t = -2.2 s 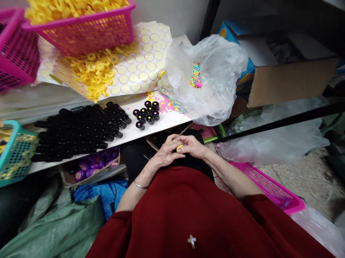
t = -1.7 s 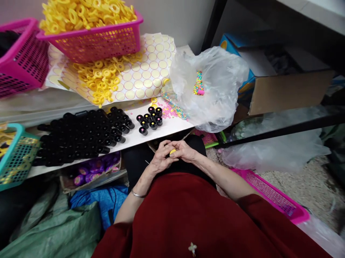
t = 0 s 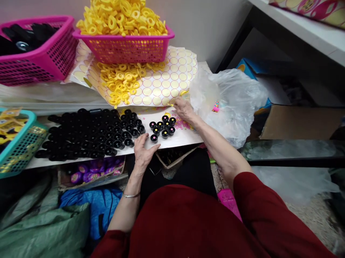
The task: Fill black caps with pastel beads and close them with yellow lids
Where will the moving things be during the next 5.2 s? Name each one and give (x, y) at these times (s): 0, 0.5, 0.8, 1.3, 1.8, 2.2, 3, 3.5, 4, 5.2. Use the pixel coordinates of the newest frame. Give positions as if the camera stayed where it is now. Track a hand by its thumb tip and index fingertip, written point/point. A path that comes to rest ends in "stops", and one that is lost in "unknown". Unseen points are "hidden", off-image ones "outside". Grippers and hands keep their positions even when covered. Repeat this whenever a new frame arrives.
black tube cap: (154, 138) (154, 138) (154, 138) (154, 138) (155, 132) (159, 141) (163, 140) (164, 142) (162, 139) (223, 120)
yellow ring lid: (172, 105) (167, 154) (164, 152) (171, 145) (167, 132) (165, 138) (171, 132) (164, 138) (165, 133) hidden
left hand: (158, 143)/(149, 134) (167, 149)/(164, 146) (164, 149)/(160, 149) (157, 143)/(149, 137) (160, 133)/(157, 132) (165, 144)/(162, 141) (156, 134)/(154, 135) (162, 135)/(160, 137) (155, 133)/(158, 137) (224, 129)/(223, 120)
right hand: (175, 104)/(173, 107) (167, 149)/(169, 152) (162, 158)/(162, 155) (169, 148)/(169, 144) (166, 136)/(166, 133) (165, 142)/(162, 137) (168, 136)/(167, 132) (162, 141)/(160, 139) (166, 136)/(165, 132) (212, 105)/(211, 106)

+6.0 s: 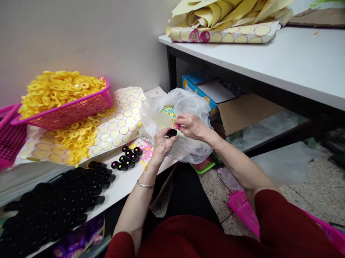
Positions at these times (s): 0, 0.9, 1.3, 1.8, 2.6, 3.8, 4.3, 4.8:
black tube cap: (171, 133) (151, 163) (145, 179) (146, 176) (146, 179) (139, 178) (137, 180) (138, 182)
yellow ring lid: hidden hidden (148, 167) (148, 167) (148, 167) (147, 166) (141, 174) (140, 178)
left hand: (178, 136)/(176, 133) (159, 164)/(154, 159) (150, 180)/(145, 174) (152, 178)/(147, 172) (150, 179)/(149, 172) (146, 178)/(140, 174) (135, 188)/(131, 174) (132, 177)/(134, 178)
right hand: (178, 126)/(175, 128) (177, 130)/(177, 130) (168, 162)/(168, 166) (170, 157)/(170, 160) (146, 175)/(147, 180) (145, 170)/(147, 169) (139, 179)/(140, 175) (139, 181)/(137, 182)

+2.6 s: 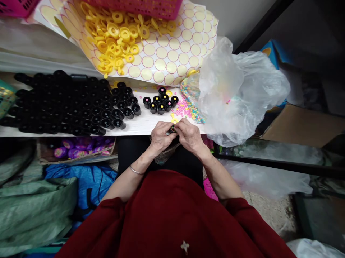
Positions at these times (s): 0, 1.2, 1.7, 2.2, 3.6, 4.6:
black tube cap: (172, 130) (166, 125) (167, 126) (168, 128) (173, 145) (179, 155)
yellow ring lid: (174, 119) (173, 119) (170, 122) (168, 125) (173, 143) (179, 157)
left hand: (174, 132)/(176, 125) (171, 129)/(166, 122) (160, 131)/(160, 117) (167, 120)/(163, 122) (178, 151)/(176, 139) (183, 164)/(184, 160)
right hand: (177, 127)/(174, 131) (172, 121)/(173, 121) (170, 126)/(171, 123) (168, 127)/(166, 127) (176, 123)/(174, 134) (181, 165)/(173, 150)

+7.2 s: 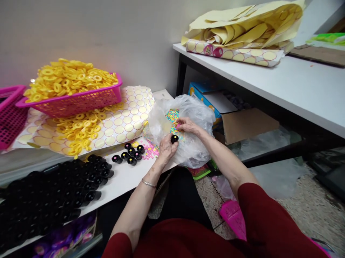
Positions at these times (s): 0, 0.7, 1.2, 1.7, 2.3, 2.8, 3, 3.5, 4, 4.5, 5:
black tube cap: (174, 138) (172, 139) (171, 138) (171, 139) (171, 140) (171, 142) (166, 157) (144, 170) (143, 170) (143, 173) (142, 177)
small pink scoop: (179, 124) (178, 127) (176, 124) (175, 127) (176, 135) (178, 131) (182, 130) stops
left hand: (175, 141)/(176, 137) (174, 142)/(174, 138) (174, 142)/(174, 138) (174, 143)/(173, 138) (174, 144)/(174, 138) (174, 145)/(174, 140) (167, 160)/(167, 153) (147, 172)/(146, 164) (149, 172)/(144, 163) (138, 168)/(139, 168) (141, 179)/(141, 174)
right hand: (179, 127)/(176, 126) (178, 129)/(177, 128) (177, 128)/(176, 127) (177, 132)/(175, 132) (175, 136)/(173, 139) (177, 134)/(175, 134) (175, 132)/(174, 131) (139, 142)/(139, 143) unknown

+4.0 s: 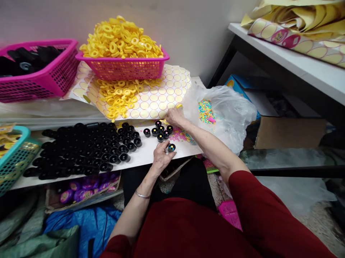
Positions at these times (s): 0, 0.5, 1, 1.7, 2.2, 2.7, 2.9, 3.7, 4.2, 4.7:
black tube cap: (171, 148) (173, 150) (176, 152) (172, 150) (173, 150) (171, 150) (172, 150) (182, 169) (183, 176) (177, 176)
yellow ring lid: hidden (176, 145) (177, 149) (172, 148) (173, 148) (172, 147) (173, 147) (182, 167) (183, 177) (179, 176)
left hand: (175, 151)/(170, 142) (175, 143)/(173, 144) (174, 154)/(173, 150) (174, 143)/(166, 144) (173, 143)/(171, 144) (173, 142)/(165, 140) (173, 142)/(165, 142) (188, 177)/(185, 163) (188, 186)/(189, 175) (183, 185)/(182, 173)

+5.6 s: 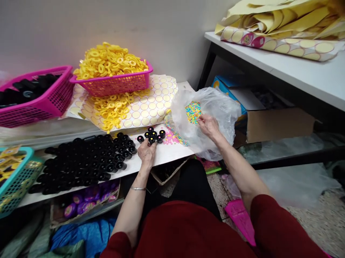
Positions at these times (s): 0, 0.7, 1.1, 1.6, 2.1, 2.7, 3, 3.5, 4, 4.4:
black tube cap: (151, 140) (186, 133) (196, 121) (196, 123) (170, 144) (161, 154) (160, 153) (160, 152) (158, 153) (161, 153)
yellow ring lid: hidden hidden hidden hidden hidden hidden (128, 110) (139, 105) (174, 141) (177, 150)
left hand: (155, 142)/(152, 146) (189, 137)/(188, 133) (197, 125)/(197, 121) (196, 127)/(197, 123) (174, 148)/(173, 144) (162, 157)/(165, 153) (162, 157)/(164, 154) (162, 156)/(163, 153) (160, 155)/(160, 150) (165, 155)/(162, 149)
right hand: (198, 123)/(195, 123) (197, 120)/(197, 117) (201, 116)/(199, 116) (202, 117)/(198, 120) (179, 109)/(177, 111) (120, 111)/(111, 107) (129, 113)/(128, 115) (143, 108)/(143, 110) (170, 142)/(172, 142) (173, 151)/(176, 149)

